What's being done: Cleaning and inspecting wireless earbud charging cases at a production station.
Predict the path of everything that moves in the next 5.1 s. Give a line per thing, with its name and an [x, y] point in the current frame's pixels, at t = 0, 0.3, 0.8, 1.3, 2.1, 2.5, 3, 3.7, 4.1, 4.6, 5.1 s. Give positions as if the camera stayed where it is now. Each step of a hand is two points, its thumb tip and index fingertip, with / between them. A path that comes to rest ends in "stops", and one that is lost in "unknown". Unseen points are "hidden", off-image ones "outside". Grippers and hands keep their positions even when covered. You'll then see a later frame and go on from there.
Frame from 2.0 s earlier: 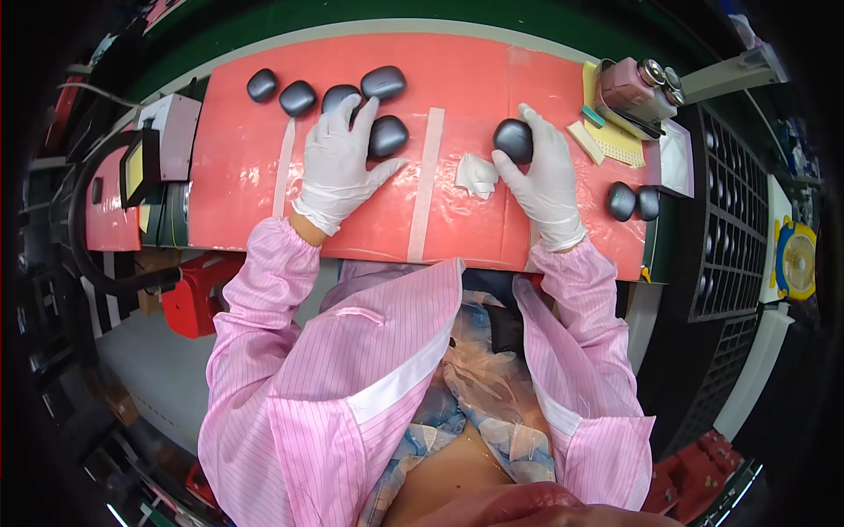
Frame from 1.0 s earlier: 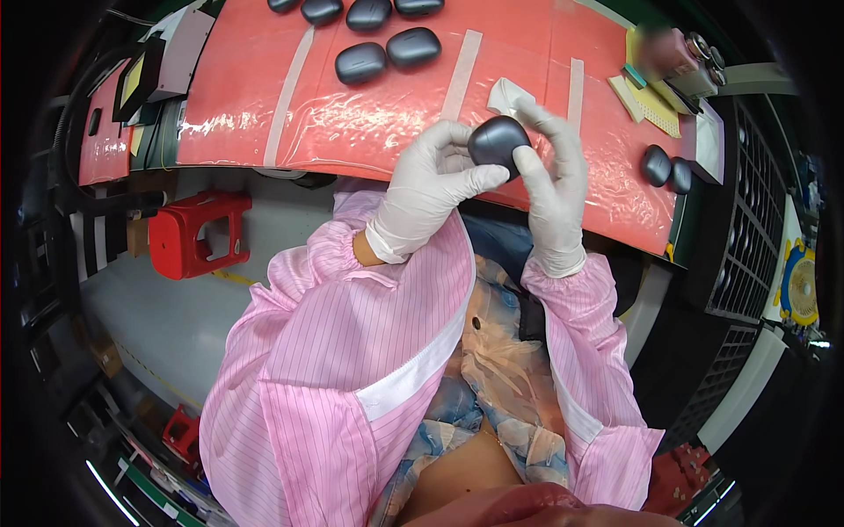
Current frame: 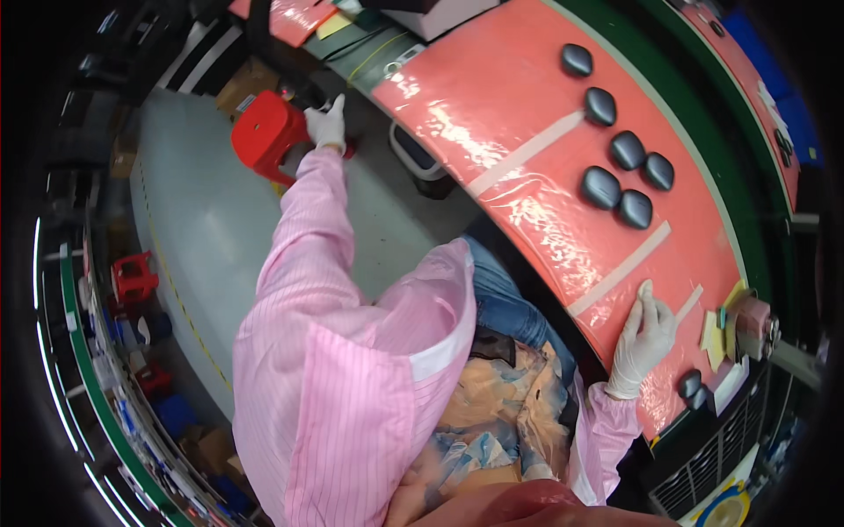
dark gray earbud charging case: [318, 101] [332, 128] [544, 187] [623, 277] [612, 292] [625, 302] [623, 298] [623, 283] [614, 292] [616, 274] [607, 264]
white cleaning cloth: [646, 290] [706, 307] [771, 317] [648, 294] [634, 318] [623, 317] [620, 305] [638, 307] [649, 308] [612, 284] [598, 288]
left hand: [341, 90]/[333, 96] [316, 115]/[340, 116] [522, 125]/[578, 158] [635, 216]/[655, 264] [633, 255]/[646, 279] [641, 295]/[640, 278] [635, 307]/[638, 267] [622, 274]/[644, 253] [598, 260]/[646, 257] [621, 274]/[636, 252] [613, 269]/[627, 222]
right hand: [645, 303]/[652, 287] [699, 320]/[705, 310] [772, 325]/[776, 315] [643, 312]/[645, 292] [631, 327]/[634, 319] [623, 323]/[626, 310] [629, 314]/[628, 302] [617, 311]/[619, 293] [642, 320]/[650, 310] [602, 308]/[608, 288] [599, 300]/[607, 286]

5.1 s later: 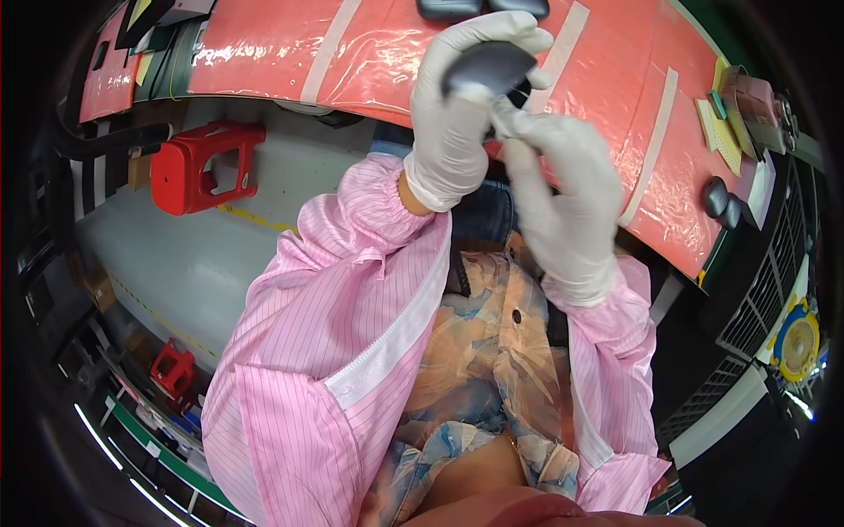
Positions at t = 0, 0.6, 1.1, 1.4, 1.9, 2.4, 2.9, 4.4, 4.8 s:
dark gray earbud charging case: [489, 79] [446, 78] [222, 133] [226, 130] [367, 82] [458, 86] [463, 89] [490, 92] [498, 88]
white cleaning cloth: [504, 119] [501, 117] [561, 85] [565, 93] [376, 134] [562, 110] [484, 155] [512, 118] [518, 135]
left hand: [469, 75]/[504, 17] [379, 31]/[462, 23] [209, 125]/[225, 111] [192, 142]/[216, 108] [292, 138]/[369, 8] [352, 43]/[478, 16] [435, 100]/[474, 12] [421, 38]/[508, 43] [448, 52]/[502, 29]
right hand: [522, 135]/[520, 111] [535, 125]/[522, 105] [579, 100]/[572, 76] [567, 110]/[561, 89] [392, 142]/[380, 124] [567, 127]/[559, 93] [507, 167]/[491, 150] [535, 137]/[523, 115] [528, 146]/[524, 131]

